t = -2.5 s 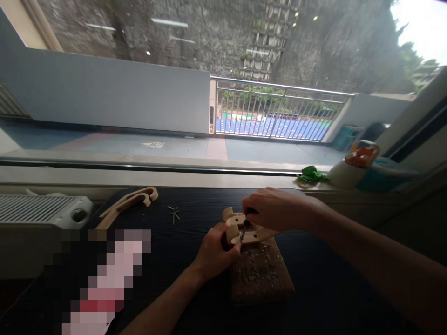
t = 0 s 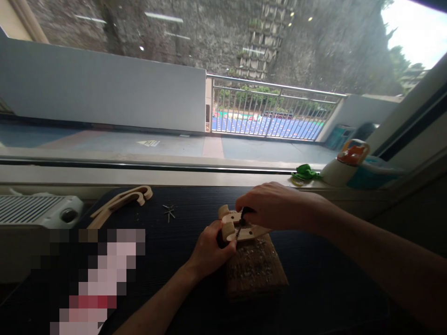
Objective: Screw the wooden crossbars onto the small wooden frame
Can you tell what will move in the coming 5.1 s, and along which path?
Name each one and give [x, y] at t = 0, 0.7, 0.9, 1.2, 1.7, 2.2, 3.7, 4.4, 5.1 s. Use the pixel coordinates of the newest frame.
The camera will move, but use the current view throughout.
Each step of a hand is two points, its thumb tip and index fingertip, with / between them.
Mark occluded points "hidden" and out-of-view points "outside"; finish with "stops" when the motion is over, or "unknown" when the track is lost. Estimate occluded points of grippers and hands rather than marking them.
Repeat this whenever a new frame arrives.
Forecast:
black-handled screwdriver: [242, 219] [243, 218] [242, 219] [242, 219] [241, 219] [241, 218] [242, 228] [242, 226] [242, 233]
right hand: [247, 214]/[247, 218] [248, 215]/[248, 218] [252, 212]/[251, 220] [246, 213]/[250, 217] [250, 214]/[250, 221] [247, 216]/[248, 218] [247, 222]/[251, 225] [248, 222]/[248, 227] [251, 230]/[252, 234]

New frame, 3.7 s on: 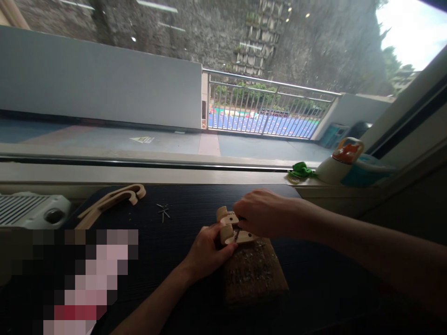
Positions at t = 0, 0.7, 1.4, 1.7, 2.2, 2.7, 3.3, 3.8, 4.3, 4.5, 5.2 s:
right hand: [244, 221]/[248, 225] [245, 222]/[245, 227] [248, 230]/[249, 234] [246, 230]/[249, 229] [250, 224]/[249, 228] [249, 223]/[244, 223] [250, 221]/[256, 227] [253, 220]/[253, 225] [252, 222]/[254, 224] [249, 221]/[250, 225] [252, 228]/[253, 232]

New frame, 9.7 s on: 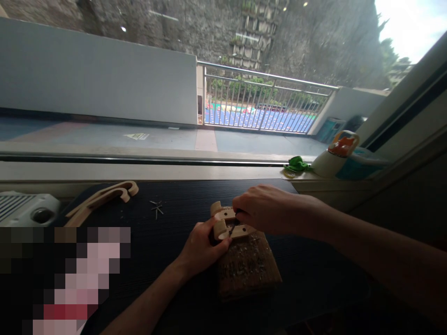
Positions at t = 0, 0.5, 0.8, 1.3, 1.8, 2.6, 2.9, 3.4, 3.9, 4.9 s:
right hand: [243, 216]/[248, 219] [248, 218]/[249, 221] [246, 215]/[248, 219] [249, 217]/[251, 222] [238, 220]/[240, 219] [234, 216]/[238, 216] [246, 217]/[248, 217] [244, 220]/[247, 222] [245, 226]/[247, 231] [249, 221]/[247, 225]

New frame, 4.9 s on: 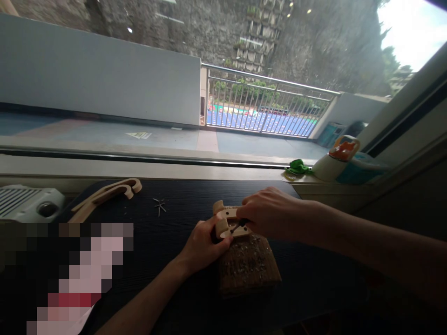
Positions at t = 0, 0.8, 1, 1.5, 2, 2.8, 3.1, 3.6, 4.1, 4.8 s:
black-handled screwdriver: [241, 222] [242, 224] [240, 225] [240, 225] [239, 224] [234, 232] [234, 230] [234, 232] [235, 230] [235, 228]
right hand: [250, 221]/[248, 224] [248, 223]/[253, 229] [249, 224]/[251, 231] [249, 224]/[250, 230] [249, 224]/[244, 227] [243, 224]/[245, 229] [241, 226]/[246, 227] [243, 224]/[247, 229] [242, 229]/[242, 227] [245, 227]/[246, 227]

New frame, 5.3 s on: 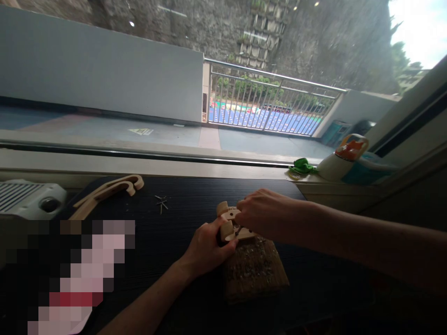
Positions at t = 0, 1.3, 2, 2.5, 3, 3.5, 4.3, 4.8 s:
black-handled screwdriver: [240, 229] [240, 228] [241, 230] [240, 233] [239, 230] [238, 234] [237, 231] [247, 221]

